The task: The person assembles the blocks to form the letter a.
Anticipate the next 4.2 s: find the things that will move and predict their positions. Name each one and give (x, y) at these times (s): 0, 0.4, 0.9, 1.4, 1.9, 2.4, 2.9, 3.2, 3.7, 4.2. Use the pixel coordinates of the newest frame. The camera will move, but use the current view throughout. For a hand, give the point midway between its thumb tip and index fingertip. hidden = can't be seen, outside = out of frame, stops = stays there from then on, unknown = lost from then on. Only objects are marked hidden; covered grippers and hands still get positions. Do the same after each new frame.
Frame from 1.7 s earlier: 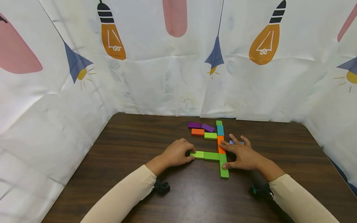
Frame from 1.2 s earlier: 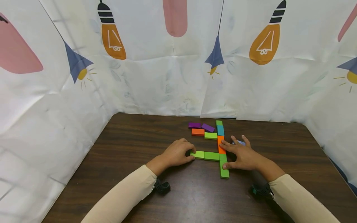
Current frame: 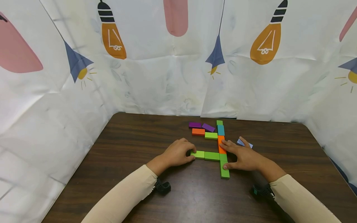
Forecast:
dark purple rectangular block: (195, 125) (195, 125) (195, 125) (195, 125) (195, 125) (195, 125) (187, 126) (186, 127) (182, 133) (182, 139)

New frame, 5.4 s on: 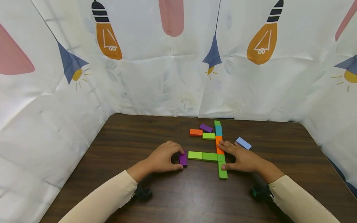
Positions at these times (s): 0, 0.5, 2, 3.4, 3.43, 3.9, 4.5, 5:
lighter purple rectangular block: (206, 128) (206, 128) (206, 128) (205, 127) (204, 126) (191, 123) (176, 130) (173, 133)
left hand: (178, 163) (179, 166) (183, 156) (202, 135) (201, 134) (188, 128) (171, 134) (167, 136)

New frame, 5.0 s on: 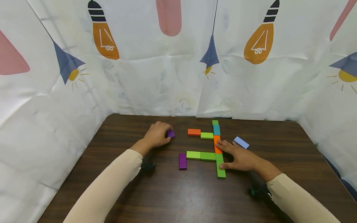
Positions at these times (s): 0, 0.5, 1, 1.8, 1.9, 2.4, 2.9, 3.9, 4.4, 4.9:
lighter purple rectangular block: (171, 133) (169, 140) (175, 150) (184, 174) (184, 176) (184, 182) (185, 180) stops
left hand: (165, 136) (163, 142) (169, 155) (176, 179) (177, 181) (177, 188) (178, 187) (179, 185) (179, 186) (178, 191)

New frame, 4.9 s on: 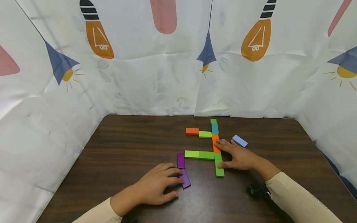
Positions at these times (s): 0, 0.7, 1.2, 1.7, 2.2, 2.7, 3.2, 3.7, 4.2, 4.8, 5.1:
light blue rectangular block: (240, 141) (240, 141) (240, 141) (240, 141) (240, 141) (240, 141) (240, 141) (240, 141) (239, 141) (238, 139) (230, 144)

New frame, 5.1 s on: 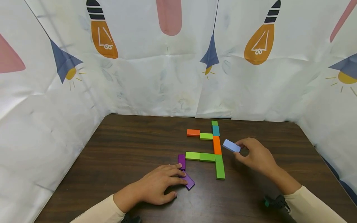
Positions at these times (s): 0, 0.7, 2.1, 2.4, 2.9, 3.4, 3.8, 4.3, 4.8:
light blue rectangular block: (231, 146) (216, 166) (206, 186) stops
right hand: (232, 152) (216, 170) (205, 189) (204, 190) (204, 189) (212, 174) (222, 154) (225, 135) (216, 127)

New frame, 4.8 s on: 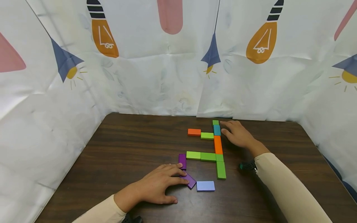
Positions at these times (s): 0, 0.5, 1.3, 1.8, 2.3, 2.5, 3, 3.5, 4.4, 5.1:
small green square block: (215, 122) (216, 122) (238, 129) (246, 136) (242, 147) (238, 154) (231, 166) (225, 175) (221, 184) (220, 184)
right hand: (217, 126) (213, 125) (235, 130) (243, 139) (240, 153) (236, 160) (229, 172) (223, 182) (217, 192) (217, 193)

